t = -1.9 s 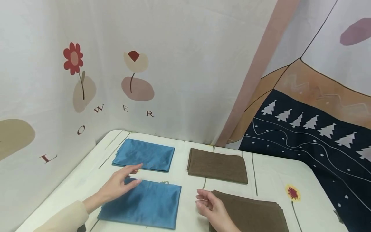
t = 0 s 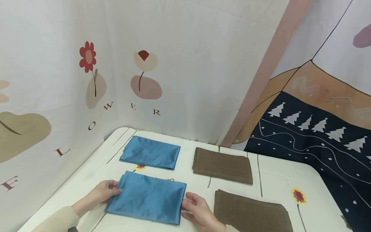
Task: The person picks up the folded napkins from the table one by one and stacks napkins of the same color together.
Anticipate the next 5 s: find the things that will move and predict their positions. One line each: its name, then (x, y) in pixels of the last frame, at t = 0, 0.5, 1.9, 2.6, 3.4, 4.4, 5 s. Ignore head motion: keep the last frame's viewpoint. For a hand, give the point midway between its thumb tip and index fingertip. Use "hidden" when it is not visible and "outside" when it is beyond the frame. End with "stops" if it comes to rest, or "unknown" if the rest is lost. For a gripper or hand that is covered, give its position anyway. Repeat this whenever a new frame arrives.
folded blue satin napkin: (148, 197) (149, 197) (153, 190) (155, 175) (156, 162) (155, 151) (152, 148)
left hand: (115, 191) (114, 190) (118, 180) (121, 166) (125, 154) (126, 145) (124, 140)
right hand: (179, 199) (174, 198) (179, 192) (182, 179) (181, 165) (178, 155) (174, 151)

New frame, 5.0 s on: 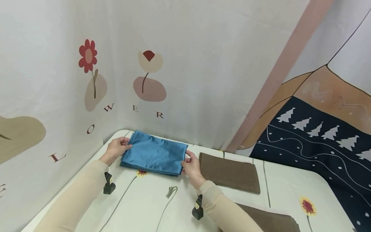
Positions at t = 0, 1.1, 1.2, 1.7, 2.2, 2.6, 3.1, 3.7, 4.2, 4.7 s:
left hand: (125, 144) (124, 147) (123, 147) (123, 149) (123, 149) (123, 149) (122, 149) (117, 153) (127, 143) (171, 164)
right hand: (178, 157) (176, 157) (176, 158) (175, 159) (176, 161) (176, 161) (176, 161) (182, 160) (199, 162) (237, 179)

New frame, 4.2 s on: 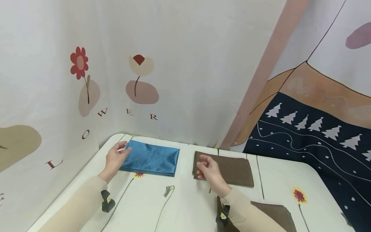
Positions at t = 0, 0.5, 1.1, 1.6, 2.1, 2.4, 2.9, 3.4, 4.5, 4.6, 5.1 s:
left hand: (122, 146) (167, 163) (196, 187) (206, 202) (210, 208) (210, 210) (212, 213) (215, 212) stops
right hand: (194, 160) (231, 174) (259, 189) (279, 198) (292, 213) (289, 218) (286, 223) (285, 224) (285, 223) stops

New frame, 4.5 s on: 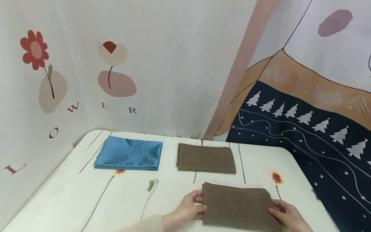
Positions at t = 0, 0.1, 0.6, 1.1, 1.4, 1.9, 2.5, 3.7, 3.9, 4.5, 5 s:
folded brown napkin: (239, 207) (239, 207) (239, 206) (238, 199) (235, 193) (232, 190) (225, 179) (211, 160) (210, 158) (210, 154) (207, 155)
left hand: (201, 202) (201, 202) (200, 201) (197, 194) (194, 189) (192, 187) (186, 175) (176, 157) (176, 155) (176, 150) (175, 151)
right hand: (264, 206) (264, 206) (265, 204) (265, 197) (262, 191) (258, 189) (250, 177) (234, 157) (234, 155) (233, 151) (230, 152)

